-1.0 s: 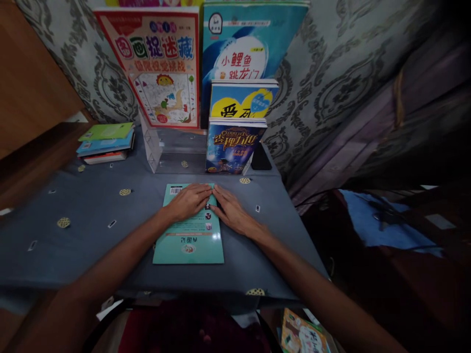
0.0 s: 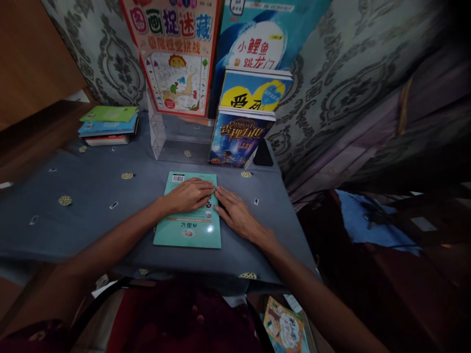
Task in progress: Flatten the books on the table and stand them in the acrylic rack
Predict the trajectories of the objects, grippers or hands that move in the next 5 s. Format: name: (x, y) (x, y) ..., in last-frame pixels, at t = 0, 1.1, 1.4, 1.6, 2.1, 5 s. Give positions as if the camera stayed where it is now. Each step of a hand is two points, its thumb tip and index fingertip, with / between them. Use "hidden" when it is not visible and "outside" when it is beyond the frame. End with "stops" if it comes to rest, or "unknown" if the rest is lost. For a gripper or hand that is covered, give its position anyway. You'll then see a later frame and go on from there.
Journey to the West book with teal back cover: (190, 209) (190, 209) (190, 209) (190, 209) (190, 209) outside
left hand: (209, 198)/(217, 193) (211, 234)/(220, 227) (210, 255)/(221, 244) (207, 260)/(222, 246) (171, 262)/(187, 248) outside
right hand: (215, 207)/(210, 192) (220, 247)/(212, 224) (223, 266)/(214, 240) (223, 269)/(215, 244) (224, 268)/(212, 247) (192, 7)/(192, 17)

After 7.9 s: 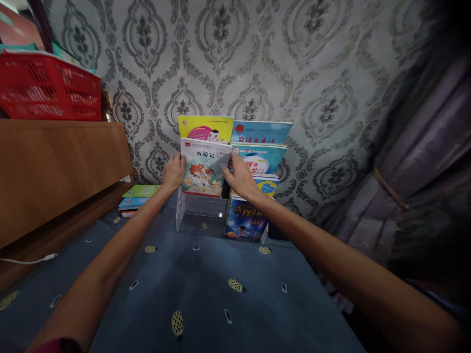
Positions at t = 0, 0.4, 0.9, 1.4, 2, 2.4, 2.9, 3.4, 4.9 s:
small green book with boy playing guitar on cover: (141, 191) (141, 191) (141, 191) (141, 191) (141, 191) (141, 191) (141, 191) (141, 191) (153, 194)
left hand: (185, 156)/(184, 160) (183, 160)/(184, 162) (184, 161)/(185, 165) (183, 154)/(184, 157) (184, 153)/(185, 159) (183, 160)/(185, 163) (184, 171)/(182, 161) (164, 208)/(163, 201) (157, 206)/(151, 200)
right hand: (222, 167)/(221, 152) (219, 174)/(217, 166) (219, 175)/(216, 170) (219, 175)/(216, 171) (219, 176)/(216, 171) (224, 207)/(216, 201) (216, 259)/(211, 257) (217, 262)/(211, 261) (216, 262)/(208, 263)

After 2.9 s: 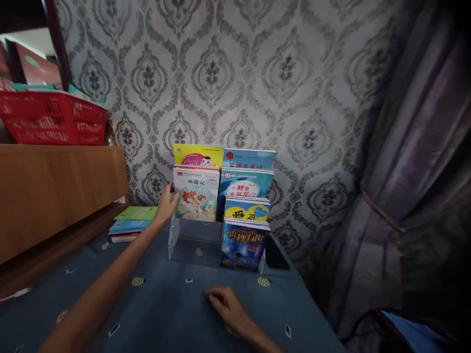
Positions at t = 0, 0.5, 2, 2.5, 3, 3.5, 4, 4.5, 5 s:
small green book with boy playing guitar on cover: (138, 213) (138, 213) (142, 218) (140, 227) (130, 269) (125, 275) (141, 298) (178, 310) (221, 324)
left hand: (177, 194)/(176, 184) (155, 233)/(155, 224) (149, 230)/(143, 224) (134, 245)/(140, 235) (118, 292)/(127, 273) (121, 258)/(121, 250) (133, 276)/(130, 266) (156, 298)/(148, 291) (185, 315)/(181, 312)
right hand: (209, 295)/(204, 292) (210, 299)/(203, 297) (208, 299)/(199, 299) (209, 301)/(198, 300) (209, 302)/(198, 302) (208, 304)/(197, 303) (209, 304)/(199, 303) (213, 303)/(203, 297) (202, 327)/(195, 322)

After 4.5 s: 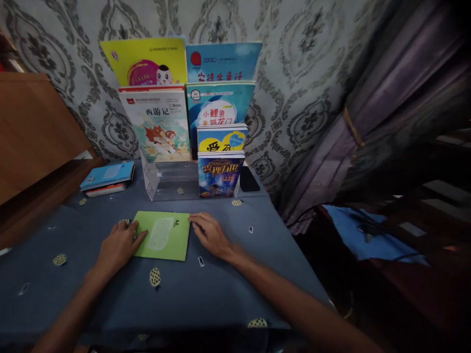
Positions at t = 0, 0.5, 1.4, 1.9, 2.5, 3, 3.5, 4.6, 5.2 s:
small green book with boy playing guitar on cover: (160, 234) (195, 237) (201, 237) stops
left hand: (143, 230)/(138, 227) (171, 236)/(168, 234) (184, 229)/(190, 221) (200, 235)/(204, 223) (171, 225)/(181, 217) (169, 224)/(179, 213) (169, 224)/(179, 215) (163, 225)/(175, 217) (235, 261)/(241, 250)
right hand: (193, 224)/(184, 222) (185, 240)/(180, 238) (200, 233)/(198, 217) (214, 229)/(211, 215) (213, 229)/(208, 217) (174, 247)/(167, 243) (180, 267)/(169, 262) (221, 235)/(216, 221) (234, 214)/(222, 209)

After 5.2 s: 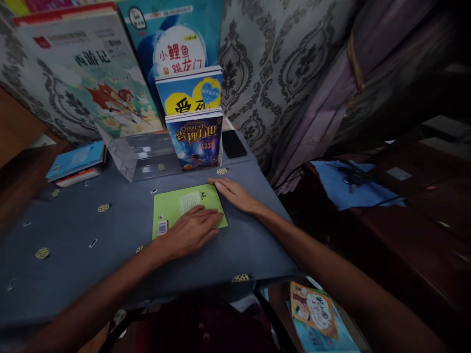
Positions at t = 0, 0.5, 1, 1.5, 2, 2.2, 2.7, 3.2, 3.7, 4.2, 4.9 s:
small green book with boy playing guitar on cover: (188, 211) (188, 211) (188, 211) (182, 192) (182, 207) stops
left hand: (219, 229)/(225, 219) (215, 203)/(218, 190) (192, 232)/(196, 216) (163, 190)/(166, 198) (156, 202)/(156, 196) (159, 201)/(162, 192) (167, 191)/(172, 183) (175, 188)/(184, 181) (180, 181)/(192, 179) (185, 183)/(200, 179) (191, 194)/(204, 188)
right hand: (216, 183)/(205, 180) (216, 183)/(206, 177) (213, 189)/(204, 185) (212, 189)/(206, 176) (202, 188)/(200, 188) (206, 191)/(201, 188) (207, 191)/(200, 188) stops

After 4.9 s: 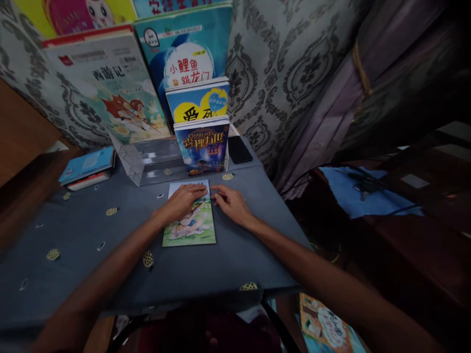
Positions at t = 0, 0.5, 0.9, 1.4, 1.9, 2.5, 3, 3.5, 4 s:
small green book with boy playing guitar on cover: (189, 213) (189, 213) (189, 213) (189, 213) (189, 213) (173, 232) stops
left hand: (197, 199)/(210, 193) (199, 216)/(212, 211) (192, 237)/(215, 232) (191, 245)/(217, 240) (160, 241)/(180, 233) (201, 215)/(193, 207) (202, 213)/(196, 213) stops
right hand: (216, 197)/(206, 189) (216, 196)/(207, 189) (216, 197)/(207, 190) (215, 197)/(206, 190) (214, 192)/(206, 185) (207, 191)/(200, 186) (213, 192)/(205, 188) (215, 190)/(207, 186) (217, 186)/(209, 182)

